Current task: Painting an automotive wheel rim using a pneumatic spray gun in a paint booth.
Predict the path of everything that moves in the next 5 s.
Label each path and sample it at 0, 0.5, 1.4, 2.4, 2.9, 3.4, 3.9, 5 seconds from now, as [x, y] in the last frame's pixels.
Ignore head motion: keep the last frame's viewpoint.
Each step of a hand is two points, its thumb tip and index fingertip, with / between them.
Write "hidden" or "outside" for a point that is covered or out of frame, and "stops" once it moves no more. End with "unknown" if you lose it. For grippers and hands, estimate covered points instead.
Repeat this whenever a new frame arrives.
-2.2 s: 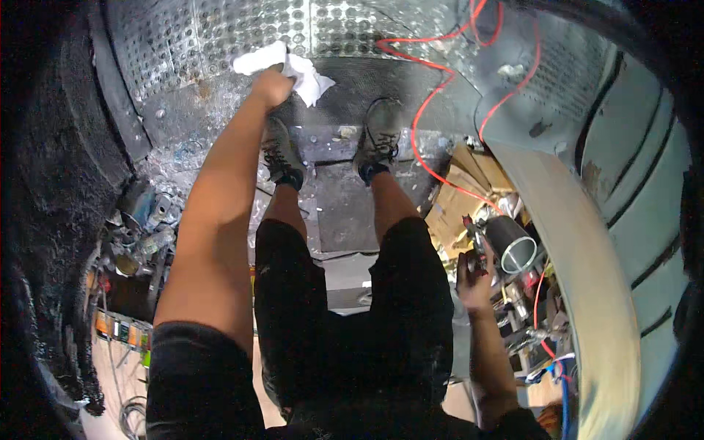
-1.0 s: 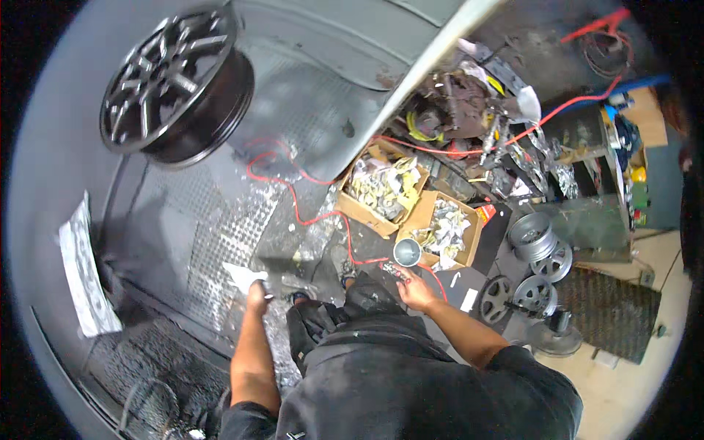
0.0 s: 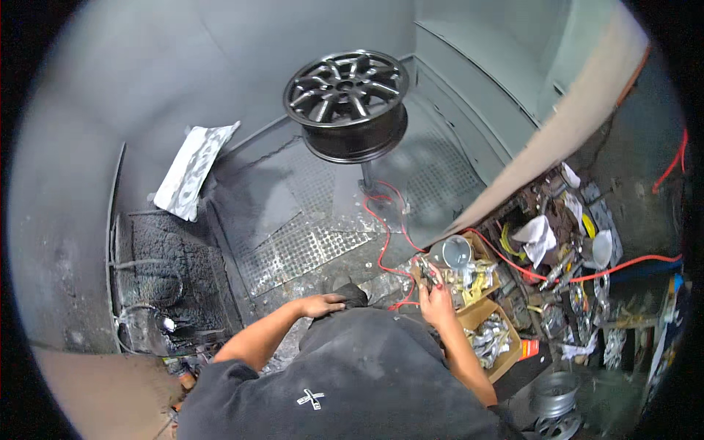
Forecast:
spray gun with metal cup: [437, 267] [349, 181] [444, 126] [463, 271] [457, 260] [429, 205] [427, 198] [441, 211]
dark glossy alloy wheel rim: [348, 97] [348, 97] [361, 106] [346, 93] [346, 93] [346, 93] [376, 102] [376, 99]
red air hose: [384, 253] [330, 206] [342, 170] [341, 253] [330, 244] [341, 220] [377, 178] [395, 202]
left hand: [345, 305]/[348, 298] [310, 200]/[315, 190] [307, 119]/[314, 122] [398, 318]/[413, 311] [409, 294]/[421, 297] [332, 198]/[337, 205] [309, 123]/[318, 128] [340, 174]/[346, 174]
right hand: [425, 285]/[432, 264] [345, 206]/[343, 182] [420, 142]/[429, 134] [422, 274]/[426, 276] [425, 265]/[439, 249] [403, 204]/[407, 211] [388, 192]/[407, 181] [411, 216]/[435, 207]

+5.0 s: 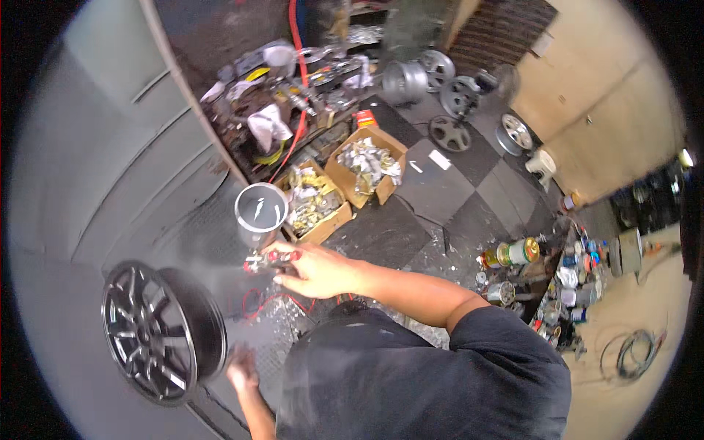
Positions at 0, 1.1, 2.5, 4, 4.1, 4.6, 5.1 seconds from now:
spray gun with metal cup: [267, 247] [269, 245] [209, 313] [162, 231] [159, 236] [137, 198] [133, 203]
dark glossy alloy wheel rim: [157, 331] [139, 317] [140, 328] [148, 311] [146, 311] [137, 322] [141, 322]
red air hose: [269, 299] [272, 309] [247, 354] [206, 299] [198, 300] [201, 300] [195, 309]
left hand: [239, 351]/[237, 344] [266, 336]/[266, 329] [294, 337]/[293, 337] [265, 306]/[257, 296] [254, 311]/[254, 305] [226, 339]/[226, 332] [233, 354]/[232, 347]
right hand: [280, 279]/[265, 255] [281, 269]/[269, 254] [234, 330]/[215, 324] [185, 250]/[173, 240] [183, 260]/[170, 246] [160, 221]/[143, 206] [155, 223]/[139, 212]

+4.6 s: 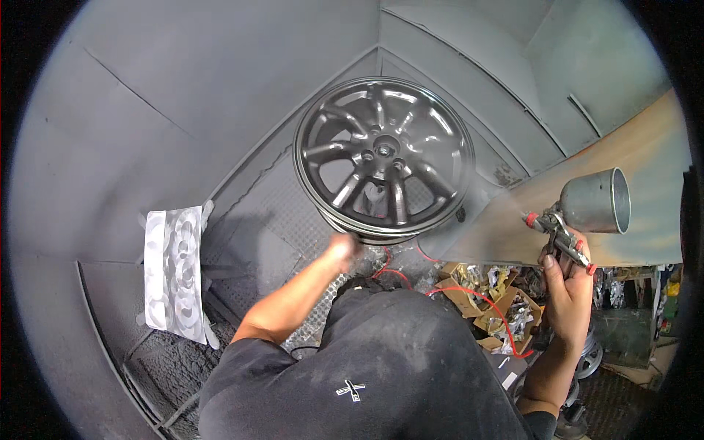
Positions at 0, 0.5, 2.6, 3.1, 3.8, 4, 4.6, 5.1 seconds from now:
spray gun with metal cup: [567, 229] [569, 234] [523, 239] [553, 227] [512, 220] [526, 226] [506, 215] [520, 221]
dark glossy alloy wheel rim: [385, 153] [381, 154] [377, 153] [377, 154] [371, 157] stops
red air hose: [468, 291] [463, 291] [468, 291] [465, 294] [452, 286] [454, 292] [453, 285] [458, 286]
left hand: [354, 234]/[362, 234] [333, 236]/[341, 235] [386, 254]/[394, 244] [365, 247]/[370, 241] [331, 235]/[348, 235] [321, 225]/[336, 228] [333, 231]/[350, 235] [292, 193]/[309, 191]
right hand: [548, 260]/[556, 231] [551, 262]/[559, 238] [505, 266]/[511, 240] [533, 244]/[543, 227] [493, 240]/[499, 223] [508, 242]/[516, 225] [490, 237]/[493, 219] [506, 240]/[515, 219]

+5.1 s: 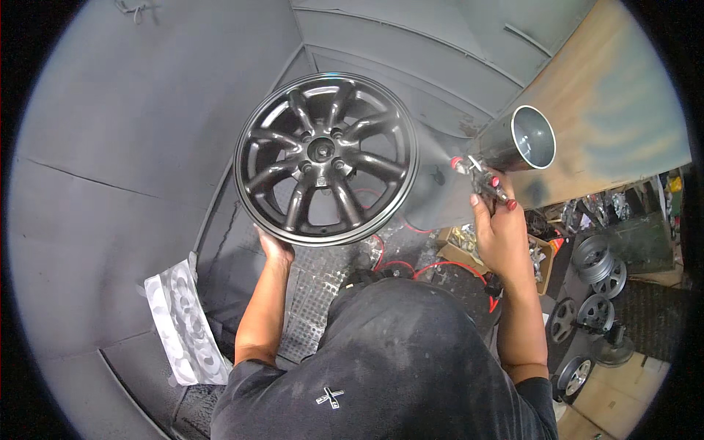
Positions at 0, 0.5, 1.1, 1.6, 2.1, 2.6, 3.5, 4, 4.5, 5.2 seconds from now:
spray gun with metal cup: [491, 173] [485, 178] [461, 186] [491, 171] [467, 211] [521, 205] [476, 223] [469, 183] [373, 174] [424, 67]
dark glossy alloy wheel rim: [324, 154] [323, 153] [325, 151] [330, 150] [331, 148] [327, 151] [332, 150] stops
red air hose: [445, 263] [444, 266] [438, 265] [442, 267] [434, 269] [457, 274] [437, 270] [410, 264] [401, 261] [418, 232]
left hand: [261, 219]/[277, 211] [307, 240]/[328, 236] [281, 221]/[287, 215] [278, 215]/[281, 213] [395, 252]/[402, 253] [295, 230]/[304, 229] [362, 243]/[358, 237] [320, 239]/[321, 231] [400, 244]/[406, 237] [291, 226]/[300, 222]
right hand: [481, 197]/[485, 172] [472, 204]/[476, 179] [453, 219]/[451, 192] [479, 199]/[481, 174] [461, 245]/[458, 220] [511, 226]/[513, 205] [470, 254]/[469, 230] [456, 219]/[457, 196] [381, 207]/[369, 186] [423, 99]/[422, 73]

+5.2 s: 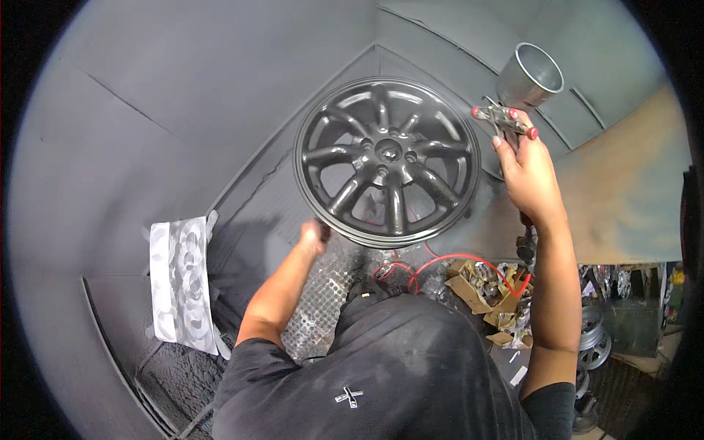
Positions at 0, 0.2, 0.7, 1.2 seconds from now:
spray gun with metal cup: [510, 113] [545, 160] [528, 248] [550, 226]
red air hose: [462, 256] [479, 267] [488, 293] [483, 283]
left hand: [322, 215]/[332, 215] [328, 212]/[335, 210] [435, 271]/[439, 273] [373, 256]/[377, 264]
right hand: [502, 141]/[506, 118] [536, 185]/[539, 163] [519, 278]/[519, 250] [539, 253]/[543, 227]

